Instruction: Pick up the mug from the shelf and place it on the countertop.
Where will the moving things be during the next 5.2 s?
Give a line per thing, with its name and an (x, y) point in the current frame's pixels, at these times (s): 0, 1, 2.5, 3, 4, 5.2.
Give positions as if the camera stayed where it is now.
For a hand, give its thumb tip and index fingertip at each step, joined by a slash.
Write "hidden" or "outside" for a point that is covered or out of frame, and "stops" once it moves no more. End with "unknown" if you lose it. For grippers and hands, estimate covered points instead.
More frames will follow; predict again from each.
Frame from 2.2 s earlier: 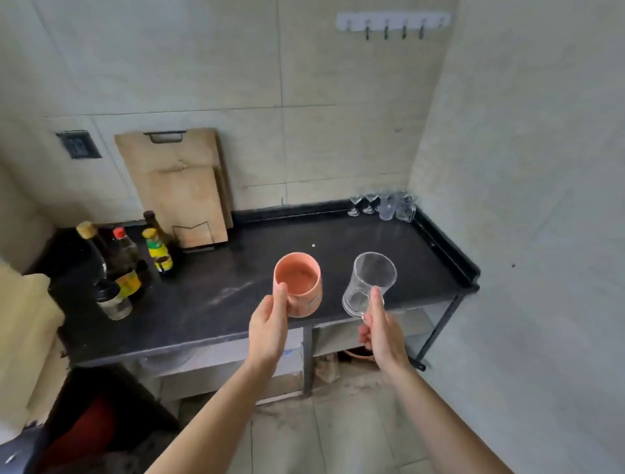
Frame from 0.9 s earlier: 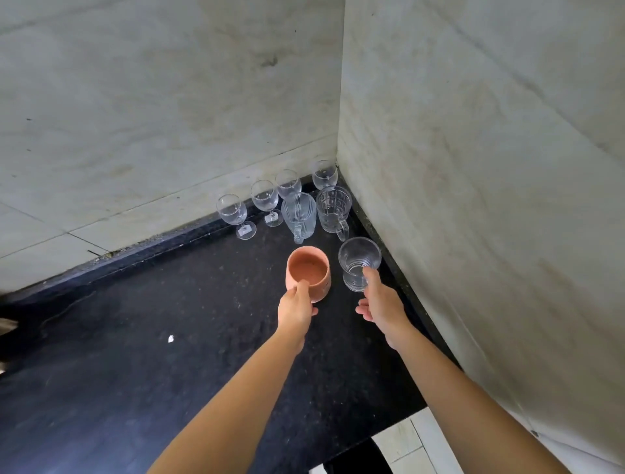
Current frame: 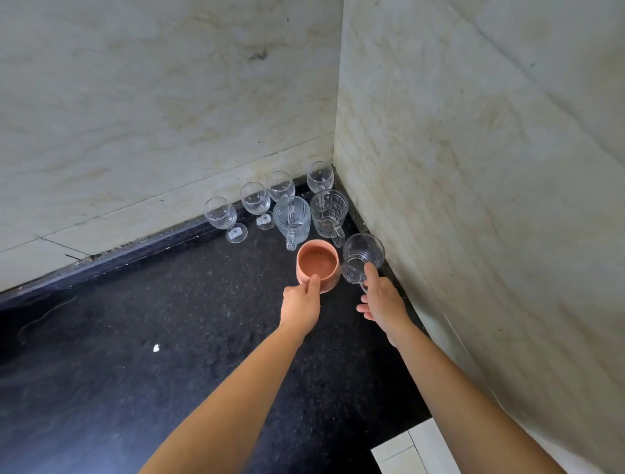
right hand: (367, 263)/(362, 281) outside unknown

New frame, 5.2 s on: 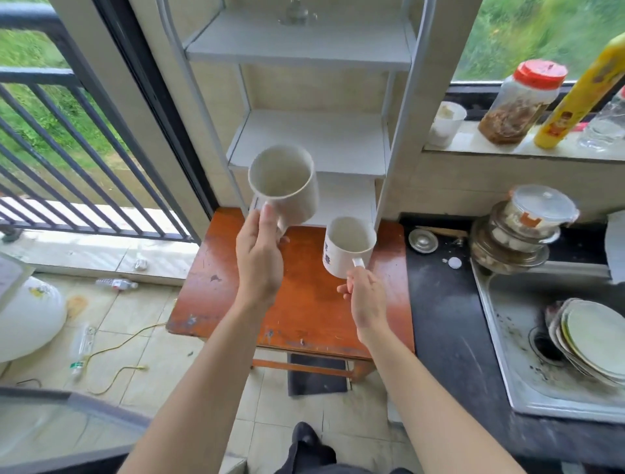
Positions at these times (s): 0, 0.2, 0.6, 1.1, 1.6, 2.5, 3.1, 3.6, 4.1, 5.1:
plain white mug: (284, 186) (305, 255) (431, 312) outside hidden hidden hidden hidden hidden hidden
white mug with printed design: (349, 247) (388, 281) (547, 366) outside hidden hidden hidden hidden hidden hidden
left hand: (268, 206)/(284, 229) (296, 271)/(306, 297) (418, 330)/(424, 358) outside unknown
right hand: (351, 275)/(344, 285) (390, 309)/(378, 323) (536, 401)/(528, 417) outside unknown

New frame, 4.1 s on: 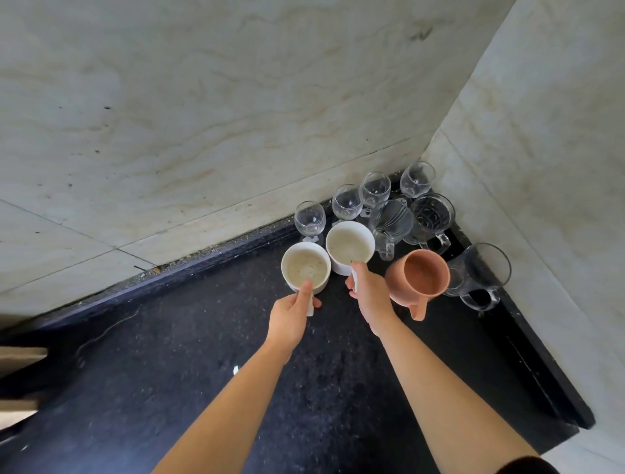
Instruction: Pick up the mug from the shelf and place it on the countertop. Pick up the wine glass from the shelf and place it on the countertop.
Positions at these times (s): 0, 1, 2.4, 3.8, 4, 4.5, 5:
right hand: (353, 262)/(345, 287) outside unknown

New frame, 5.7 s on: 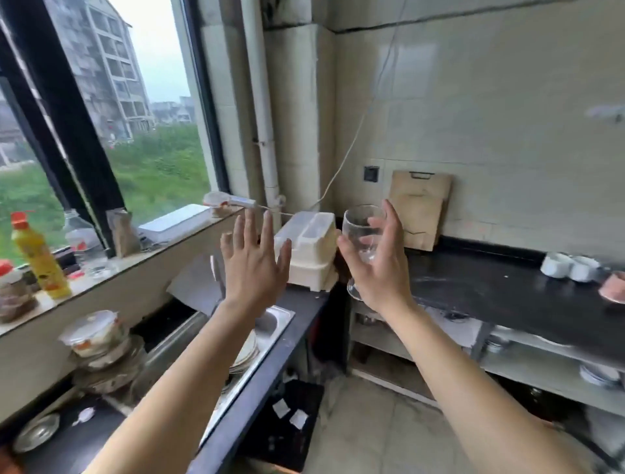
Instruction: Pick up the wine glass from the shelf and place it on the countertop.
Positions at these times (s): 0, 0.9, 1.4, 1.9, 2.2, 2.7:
large clear wine glass: (363, 244) outside outside outside (608, 266) (595, 278)
left hand: (288, 242)/(267, 215) (579, 222)/(570, 207) (624, 222)/(613, 210) (583, 245)/(574, 238) (567, 273)/(558, 268) (561, 296)/(553, 293)
right hand: (342, 236)/(381, 199) outside outside (624, 231)/outside (597, 255)/(616, 250) (588, 267)/(610, 266)

